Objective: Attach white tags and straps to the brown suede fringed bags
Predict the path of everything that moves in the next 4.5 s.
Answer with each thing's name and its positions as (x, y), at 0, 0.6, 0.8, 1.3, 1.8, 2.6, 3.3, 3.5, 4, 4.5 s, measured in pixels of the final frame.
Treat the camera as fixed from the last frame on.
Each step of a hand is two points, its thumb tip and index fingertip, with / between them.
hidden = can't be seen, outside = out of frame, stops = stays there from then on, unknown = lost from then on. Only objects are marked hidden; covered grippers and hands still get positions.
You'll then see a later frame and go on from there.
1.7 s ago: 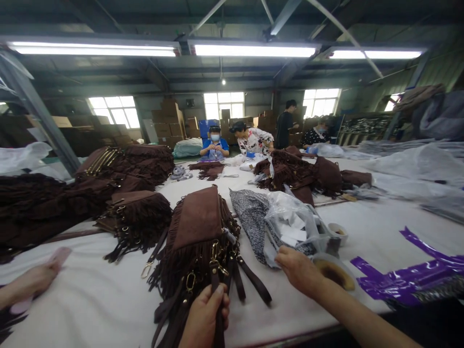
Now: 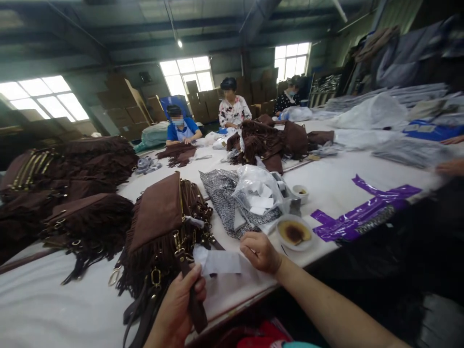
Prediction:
brown suede fringed bag with wrist strap: (155, 218) (163, 219) (164, 218) (162, 220) (141, 228) (128, 238) (125, 239) (130, 235) stops
long translucent white wrapping strip: (218, 262) (226, 262) (220, 270) (235, 274) (202, 300) (191, 315) (207, 335) (210, 331) stops
left hand: (204, 267)/(196, 271) (209, 265)/(201, 268) (203, 270)/(196, 270) (206, 269)/(199, 269) (184, 292)/(186, 290) (175, 295)/(180, 291) (168, 294)/(178, 297) (178, 285)/(181, 292) (184, 291)/(187, 297) (187, 289)/(187, 304)
right hand: (243, 250)/(243, 257) (261, 229)/(255, 241) (276, 237)/(265, 245) (246, 269)/(237, 258) (194, 276)/(183, 261) (176, 290)/(179, 277) (205, 302)/(212, 307) (206, 304)/(213, 310) (202, 305)/(208, 308) (192, 298)/(196, 301)

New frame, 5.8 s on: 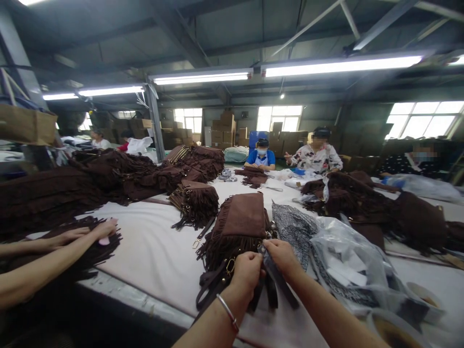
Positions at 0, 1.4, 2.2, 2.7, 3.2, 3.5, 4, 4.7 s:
long translucent white wrapping strip: (267, 263) (269, 267) (264, 268) (261, 264) (261, 269) (260, 272) (255, 272) (255, 270)
left hand: (264, 254)/(265, 262) (264, 245)/(262, 253) (256, 251)/(260, 257) (255, 247)/(254, 249) (260, 254)/(257, 255) (264, 268)/(263, 273) (261, 276)/(260, 280) (260, 278)/(258, 286)
right hand: (265, 240)/(265, 253) (268, 249)/(265, 256) (263, 246)/(260, 252) (264, 243)/(258, 243) (256, 243)/(258, 249) (254, 237)/(256, 241) (255, 230)/(258, 236) (268, 247)/(261, 241)

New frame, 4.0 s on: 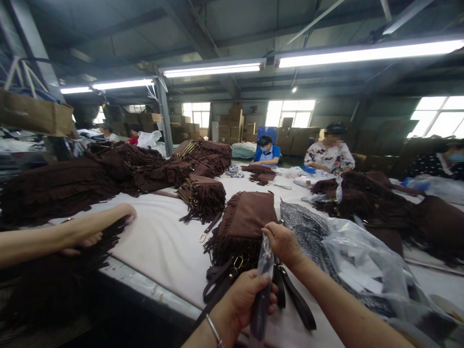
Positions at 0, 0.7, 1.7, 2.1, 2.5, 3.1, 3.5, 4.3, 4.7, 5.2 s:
long translucent white wrapping strip: (264, 271) (265, 269) (262, 284) (265, 277) (268, 259) (267, 259) (267, 259) (265, 265) stops
left hand: (271, 276)/(270, 279) (270, 277)/(267, 285) (266, 286)/(264, 296) (264, 275)/(269, 292) (269, 275)/(268, 295) unknown
right hand: (265, 228)/(267, 234) (278, 246)/(271, 240) (266, 278)/(265, 283) (267, 280)/(260, 281) (413, 264)/(407, 258) (447, 303)/(446, 312) (430, 318)/(429, 323) (260, 278)/(267, 292) (262, 280)/(269, 290) (266, 282)/(274, 296)

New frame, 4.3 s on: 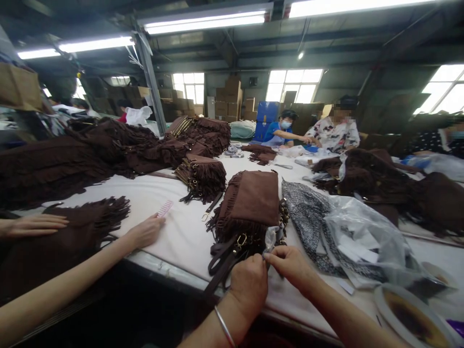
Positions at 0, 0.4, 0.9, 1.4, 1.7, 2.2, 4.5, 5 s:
left hand: (260, 262)/(261, 269) (257, 264)/(262, 269) (263, 263)/(263, 271) (265, 253)/(266, 269) (268, 253)/(267, 270) (268, 255)/(269, 265) (264, 202)/(262, 199) (247, 233)/(250, 233)
right hand: (265, 255)/(272, 267) (266, 255)/(273, 264) (272, 258)/(280, 270) (283, 251)/(280, 261) (274, 254)/(276, 263) (271, 252)/(273, 261) unknown

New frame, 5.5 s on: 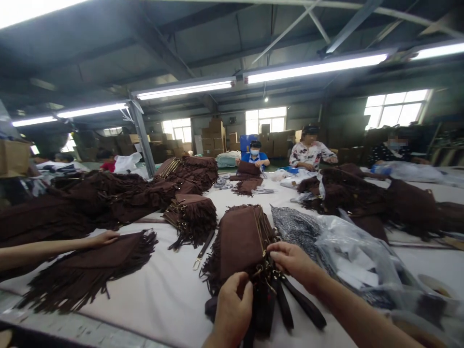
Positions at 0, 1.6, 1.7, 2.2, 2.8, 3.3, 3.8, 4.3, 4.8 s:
small translucent white wrapping piece: hidden (351, 271) (329, 269) (291, 304) (288, 332) (290, 327) (279, 309) (274, 303) (264, 301)
left hand: (251, 282)/(253, 278) (287, 290)/(281, 297) (286, 290)/(284, 297) (284, 297)/(287, 305) (270, 280)/(269, 284) (273, 285)/(272, 289) (248, 283)/(255, 290) (261, 291)/(262, 290) (252, 285)/(258, 287)
right hand: (270, 254)/(267, 253) (349, 257)/(347, 262) (332, 265)/(332, 276) (289, 293)/(294, 316) (290, 322)/(302, 338) (286, 319)/(289, 330) (271, 293)/(271, 302) (265, 286)/(265, 294) (254, 283)/(256, 293)

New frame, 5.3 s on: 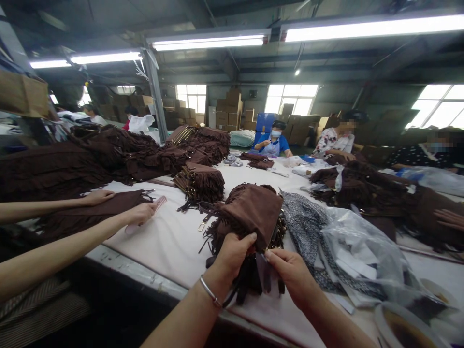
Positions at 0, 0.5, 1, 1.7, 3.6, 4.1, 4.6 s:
brown suede fringed bag with wrist strap: (252, 215) (251, 222) (252, 223) (252, 225) hidden hidden (251, 225)
left hand: (260, 236)/(259, 233) (263, 265)/(262, 275) (261, 270)/(268, 276) (267, 293)/(273, 281) unknown
right hand: (266, 253)/(266, 268) (264, 256)/(263, 274) (263, 260)/(264, 272) (264, 264)/(266, 282) unknown

